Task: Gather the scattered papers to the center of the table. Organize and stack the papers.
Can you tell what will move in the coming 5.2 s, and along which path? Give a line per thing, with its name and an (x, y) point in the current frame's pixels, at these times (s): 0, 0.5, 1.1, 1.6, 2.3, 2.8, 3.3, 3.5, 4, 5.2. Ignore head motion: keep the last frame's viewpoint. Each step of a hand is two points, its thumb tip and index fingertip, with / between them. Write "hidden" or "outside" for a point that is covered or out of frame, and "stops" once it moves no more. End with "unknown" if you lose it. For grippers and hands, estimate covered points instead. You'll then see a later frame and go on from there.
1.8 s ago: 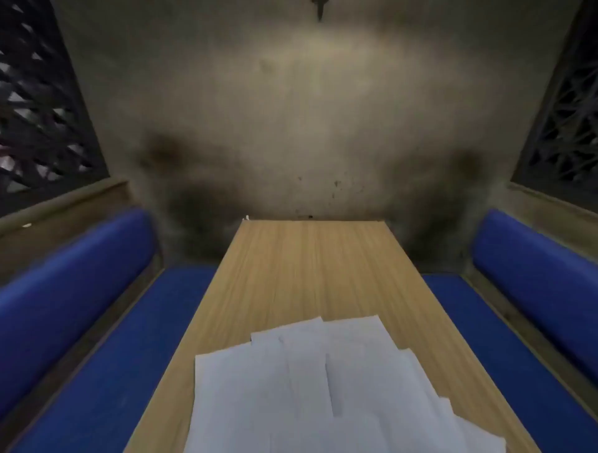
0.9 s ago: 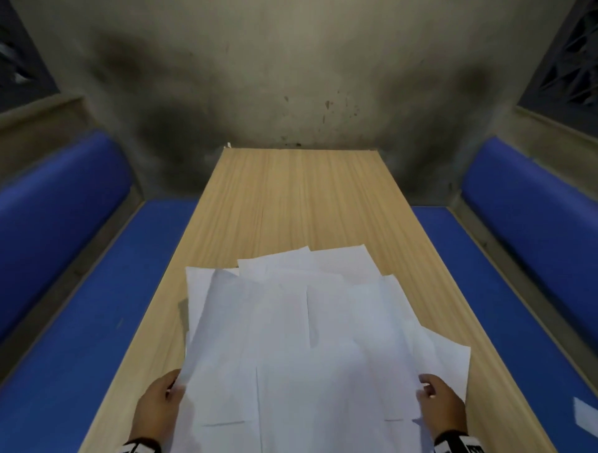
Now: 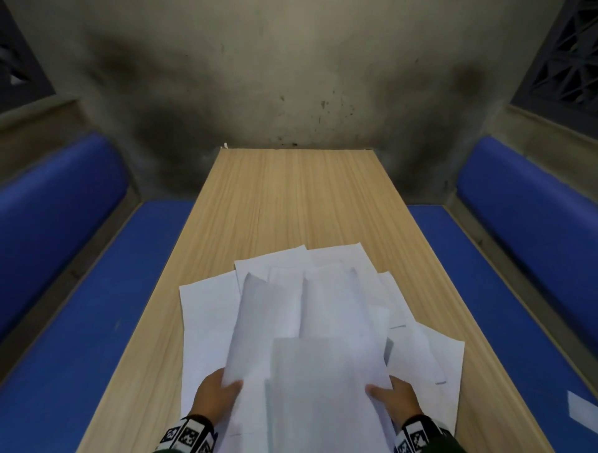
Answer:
stack of white papers: (304, 364) (279, 343) (275, 338) (307, 355) (298, 362) (287, 313) (314, 366) (328, 365) (348, 341) (295, 327)
left hand: (245, 379)/(243, 376) (162, 326)/(170, 323) (163, 286)/(165, 290) (239, 338)/(234, 345) (260, 373)/(258, 370) (242, 334)/(240, 332) (236, 359)/(239, 380) (250, 332)/(238, 346) (270, 337)/(265, 330) (266, 341)/(257, 323)
right hand: (368, 393)/(369, 388) (395, 386)/(394, 384) (384, 380)/(386, 381) (380, 381)/(378, 378) (335, 365)/(340, 368) (322, 345)/(327, 324) (360, 393)/(365, 390) (370, 403)/(376, 399) (396, 367)/(395, 362) (339, 336)/(340, 311)

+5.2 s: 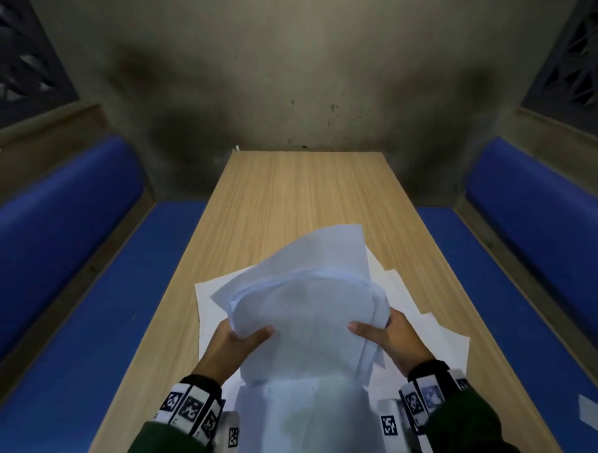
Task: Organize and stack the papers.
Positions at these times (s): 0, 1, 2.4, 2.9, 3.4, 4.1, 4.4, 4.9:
stack of white papers: (304, 318) (291, 330) (295, 347) (288, 346) (278, 338) (284, 334) (287, 310) (303, 306)
left hand: (277, 326)/(269, 309) (262, 329)/(248, 305) (261, 345)/(252, 332) (256, 344)/(247, 334) (245, 345)/(240, 333) (233, 332)/(236, 333) (238, 300)/(240, 290) (252, 311)/(253, 305)
right hand: (345, 323)/(346, 301) (334, 331)/(340, 304) (341, 331)/(339, 318) (337, 343)/(335, 321) (341, 318)/(340, 317) (347, 306)/(354, 281) (342, 343)/(343, 311) (330, 345)/(328, 308)

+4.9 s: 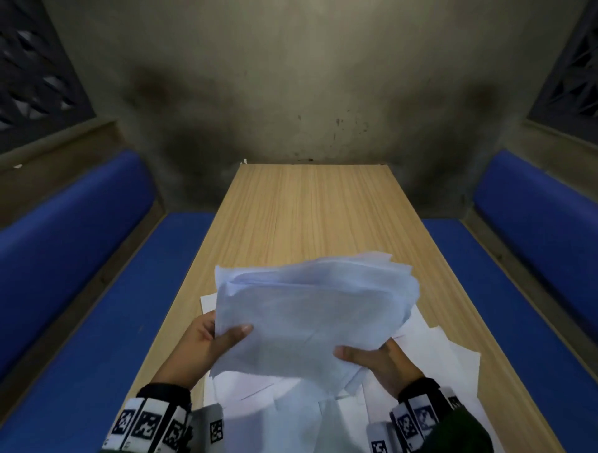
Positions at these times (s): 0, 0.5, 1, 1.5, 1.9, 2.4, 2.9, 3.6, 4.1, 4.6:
stack of white papers: (308, 319) (304, 328) (296, 342) (264, 371) (320, 376) (320, 379) (306, 385) (300, 343) (326, 375) (342, 373)
single white paper sheet: (359, 289) (359, 289) (359, 289) (359, 289) (351, 281) (324, 282) (332, 286) (344, 288) (386, 304) (356, 271)
left hand: (258, 324)/(259, 318) (252, 334)/(262, 321) (258, 341)/(253, 346) (221, 374)/(214, 382) (252, 373)/(251, 377) (230, 378)/(227, 365) (194, 365)/(200, 361) (243, 320)/(231, 321) (242, 362)/(236, 358) (251, 368)/(245, 363)
right hand: (335, 359)/(333, 322) (345, 345)/(347, 309) (347, 352)/(349, 343) (419, 388)/(468, 407) (412, 395)/(419, 379) (426, 396)/(422, 388) (452, 397)/(451, 379) (500, 406)/(489, 394) (547, 379)/(548, 380) (492, 358)/(487, 353)

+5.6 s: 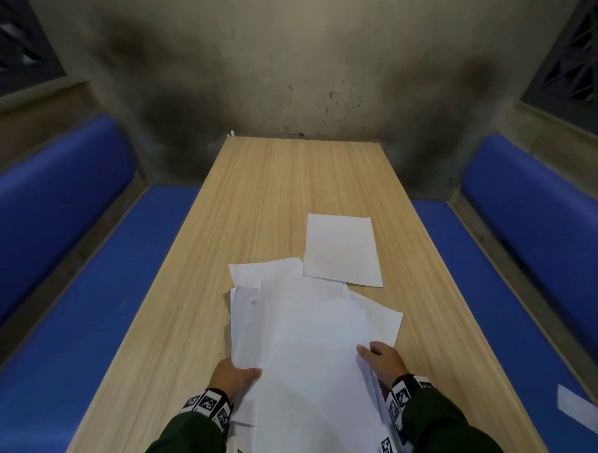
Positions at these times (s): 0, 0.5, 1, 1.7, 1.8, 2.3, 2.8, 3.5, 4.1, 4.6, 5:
stack of white papers: (304, 360) (299, 353) (302, 369) (300, 358) (287, 354) (272, 301) (293, 297) (298, 289) (289, 286) (299, 307) (297, 320)
left hand: (263, 375)/(253, 366) (249, 378)/(248, 381) (259, 381)/(251, 373) (248, 370)/(246, 367) (242, 367)/(239, 364) (218, 321)/(215, 309) (247, 302)/(243, 294) (254, 292)/(246, 275) (261, 293)/(258, 284) (264, 311)/(261, 286) (273, 308)/(255, 262)
right hand: (359, 348)/(370, 361) (317, 336)/(304, 370) (366, 352)/(388, 341) (375, 361)/(369, 355) (367, 341)/(373, 340) (321, 313)/(323, 291) (346, 306)/(355, 278) (416, 234)/(399, 228) (289, 267)/(285, 239) (348, 309)/(349, 284) (336, 317)/(333, 296)

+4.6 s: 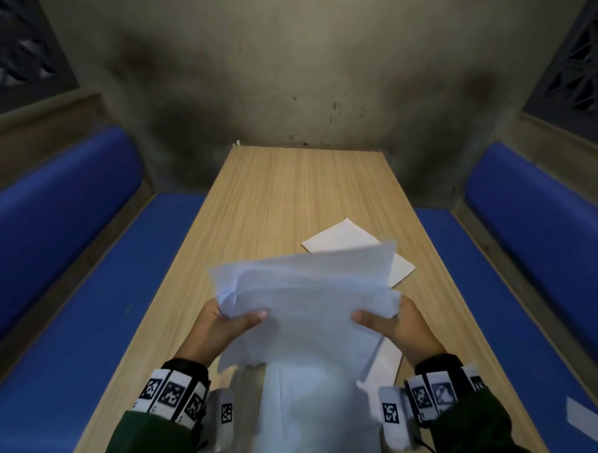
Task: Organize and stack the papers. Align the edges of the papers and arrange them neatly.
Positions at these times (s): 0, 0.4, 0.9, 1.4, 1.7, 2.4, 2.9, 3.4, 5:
stack of white papers: (304, 313) (301, 325) (298, 320) (301, 325) (302, 317) (244, 315) (278, 341) (293, 363) (304, 336)
single white paper sheet: (355, 243) (355, 243) (355, 243) (355, 243) (355, 243) (357, 251) (361, 318) (354, 348) hidden
left hand: (269, 316)/(266, 292) (278, 312)/(261, 268) (254, 306)/(214, 265) (272, 314)/(255, 277) (277, 321)/(266, 319) (212, 318)/(201, 321) (241, 333)/(237, 334) (246, 344)/(242, 343) (272, 371)/(262, 321)
right hand: (351, 315)/(353, 291) (340, 322)/(337, 302) (338, 327)/(336, 296) (335, 328)/(336, 304) (323, 326)/(334, 303) (362, 294)/(363, 292) (324, 363)/(335, 373) (391, 351)/(402, 365) (339, 340)/(341, 316)

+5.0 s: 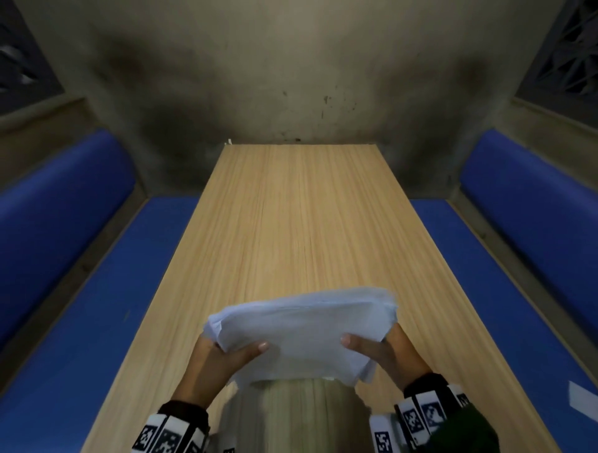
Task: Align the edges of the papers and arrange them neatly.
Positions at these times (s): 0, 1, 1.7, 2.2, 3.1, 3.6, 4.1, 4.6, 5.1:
stack of white papers: (301, 338) (294, 339) (292, 329) (303, 373) (299, 374) (298, 262) (301, 315) (293, 314) (303, 336)
left hand: (269, 377)/(258, 325) (301, 296)/(297, 298) (231, 317)/(227, 304) (244, 326)/(248, 318) (249, 396)/(245, 385) (247, 298)/(245, 310) (245, 319)/(243, 312) (230, 305)/(232, 304) (244, 322)/(246, 314)
right hand: (337, 340)/(338, 315) (327, 320)/(329, 325) (358, 322)/(359, 303) (350, 343)/(363, 314) (354, 381)/(360, 359) (360, 290)/(361, 275) (352, 320)/(356, 307) (345, 310)/(350, 303) (347, 328)/(351, 328)

